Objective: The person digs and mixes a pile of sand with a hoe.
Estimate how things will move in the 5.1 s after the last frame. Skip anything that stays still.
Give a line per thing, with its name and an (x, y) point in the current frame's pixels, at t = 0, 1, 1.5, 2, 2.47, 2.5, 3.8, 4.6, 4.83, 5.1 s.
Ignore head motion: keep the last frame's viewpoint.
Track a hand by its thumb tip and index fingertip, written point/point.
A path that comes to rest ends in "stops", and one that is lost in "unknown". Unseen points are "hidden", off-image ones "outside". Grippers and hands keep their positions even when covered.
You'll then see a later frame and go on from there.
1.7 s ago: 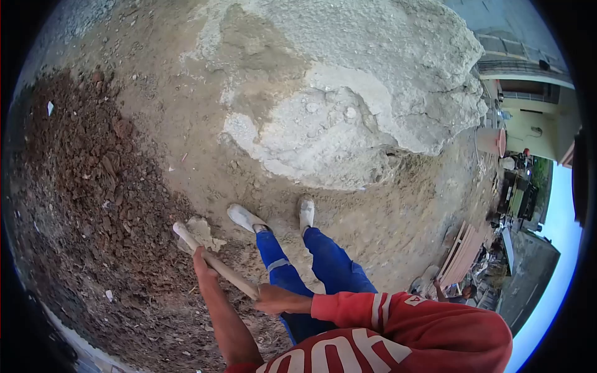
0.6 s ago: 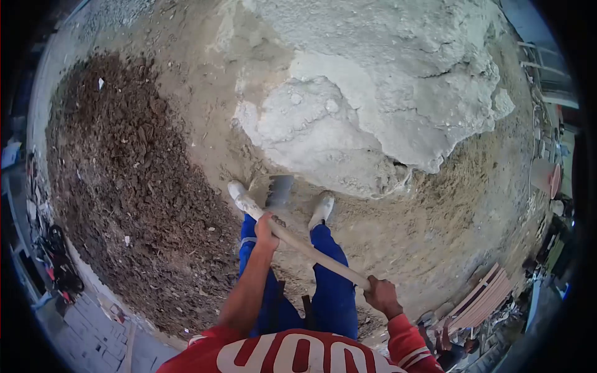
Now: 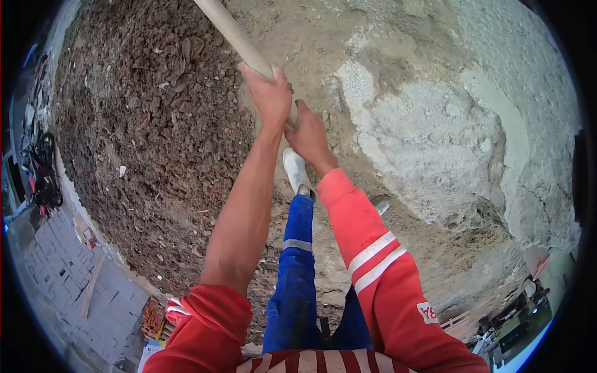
wooden-handled hoe: (243, 47) (434, 258) (459, 296) (275, 138) (328, 159) (328, 160) (387, 255) (288, 129) (295, 136) (313, 143)
left hand: (279, 66)/(259, 62) (410, 196)/(406, 204) (474, 300)/(473, 299) outside (344, 195)/(329, 187) (347, 202)/(331, 195) (395, 236)/(390, 236) (302, 155)/(288, 148) (312, 162)/(298, 157) (327, 163)/(316, 161)
right hand: (286, 124)/(296, 111) (458, 319)/(457, 315) (465, 352)/(474, 341) (329, 248)/(341, 230) (334, 230)/(342, 226) (336, 236)/(344, 233) (411, 320)/(416, 313) (296, 205)/(303, 197) (302, 211)/(312, 210) (325, 211)/(328, 218)

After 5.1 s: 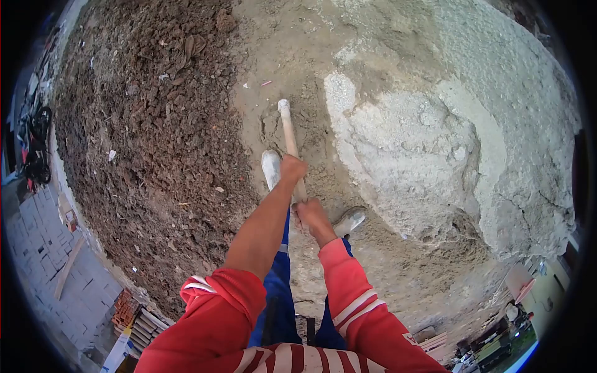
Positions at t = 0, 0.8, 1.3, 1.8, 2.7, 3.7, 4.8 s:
wooden-handled hoe: (290, 142) (441, 320) (213, 33) (279, 82) (326, 168) (344, 261) (272, 192)
left hand: (303, 164)/(292, 162) (453, 313)/(453, 313) outside (289, 116)/(277, 108) (332, 166)/(327, 170) (345, 235)/(337, 231) (288, 218)/(276, 214)
right hand: (293, 205)/(296, 212) (464, 365)/(467, 363) (283, 186)/(293, 170) (270, 148)/(280, 148) (337, 242)/(339, 247) (375, 320)/(379, 312) (277, 248)/(286, 248)

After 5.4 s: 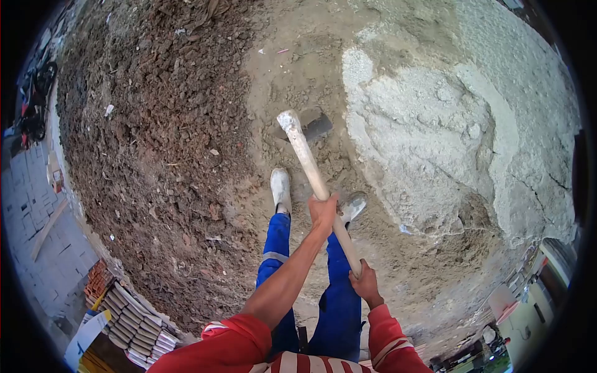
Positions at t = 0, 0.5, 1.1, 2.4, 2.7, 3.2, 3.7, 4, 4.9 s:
wooden-handled hoe: (314, 177) (281, 82) (289, 154) (313, 174) (304, 180) (253, 101) (282, 165) (326, 211) (263, 178)
left hand: (336, 194)/(330, 198) (284, 39)/(270, 36) (301, 170)/(298, 172) (328, 200)/(320, 198) (309, 210)/(305, 209) (261, 114)/(252, 111) (293, 169)/(285, 171) (336, 208)/(332, 210) (271, 183)/(263, 181)
right hand: (350, 272)/(357, 264) (278, 104)/(286, 93) (297, 236)/(305, 233) (317, 256)/(326, 250) (289, 271)/(294, 268) (253, 174)/(260, 170) (304, 226)/(312, 220) (364, 271)/(368, 263) (284, 236)/(291, 228)

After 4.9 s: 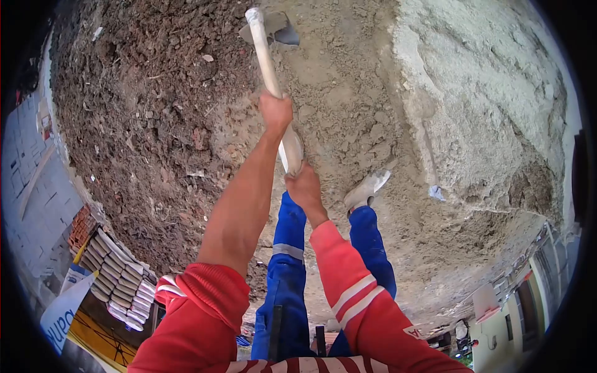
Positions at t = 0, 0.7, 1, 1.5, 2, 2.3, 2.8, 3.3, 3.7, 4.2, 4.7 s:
wooden-handled hoe: (271, 82) (304, 160) (252, 65) (336, 183) (332, 18) (373, 86) (379, 171) (393, 191) (466, 283) (464, 287) (310, 81)
left hand: (281, 93)/(270, 89) (323, 203)/(315, 196) (280, 80)/(272, 79) (348, 210)/(341, 203) (345, 32)/(329, 25) (381, 111)/(362, 100) (384, 190)/(371, 181) (397, 205)/(391, 204) (457, 234)/(453, 233) (479, 292)/(475, 289) (325, 83)/(313, 80)
right hand: (289, 171)/(301, 161) (321, 270)/(326, 264) (302, 170)/(309, 157) (337, 278)/(342, 271) (346, 120)/(353, 110) (371, 190)/(378, 183) (365, 252)/(367, 252) (379, 255)/(380, 253) (473, 329)/(471, 323) (470, 330)/(476, 324) (339, 211)/(350, 196)

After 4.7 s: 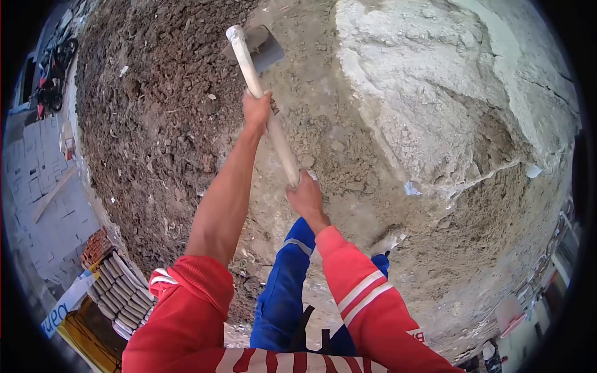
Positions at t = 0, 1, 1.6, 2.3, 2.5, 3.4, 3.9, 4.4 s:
wooden-handled hoe: (258, 97) (349, 198) (438, 298) (241, 148) (239, 155) (345, 223) (379, 246) (255, 167)
left hand: (272, 98)/(265, 98) (358, 208)/(342, 201) (444, 286)/(442, 289) (249, 142)/(237, 142) (254, 157)/(243, 157) (356, 224)/(349, 222) (403, 262)/(400, 264) (265, 168)/(252, 166)
right hand: (289, 186)/(299, 176) (360, 256)/(362, 253) (452, 351)/(462, 340) (264, 196)/(271, 189) (267, 211)/(275, 204) (376, 276)/(383, 265) (414, 300)/(419, 293) (273, 205)/(279, 195)

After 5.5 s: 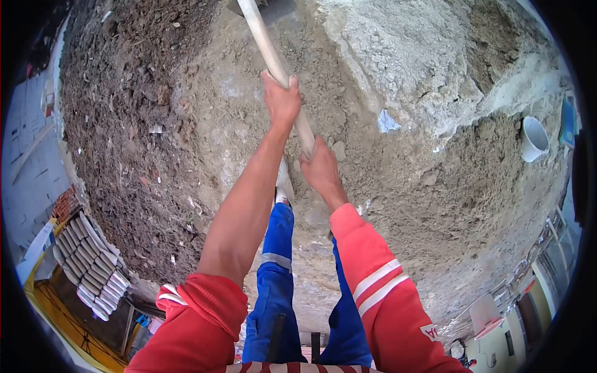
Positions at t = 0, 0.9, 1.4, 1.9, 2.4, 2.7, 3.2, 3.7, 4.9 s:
wooden-handled hoe: (275, 65) (344, 194) (358, 197) (483, 287) (364, 244) (275, 130) (336, 201) (422, 265) (302, 202)
left hand: (297, 80)/(279, 75) (353, 221)/(335, 204) (363, 205)/(355, 205) (494, 277)/(490, 275) (379, 237)/(369, 235) (289, 142)/(269, 132) (350, 230)/(333, 222) (430, 261)/(426, 262) (318, 222)/(300, 212)
right hand: (302, 157)/(314, 145) (337, 263)/(343, 262) (351, 253)/(350, 257) (488, 335)/(492, 327) (385, 314)/(391, 305) (282, 188)/(282, 190) (340, 264)/(340, 265) (439, 319)/(441, 318) (311, 252)/(310, 255)

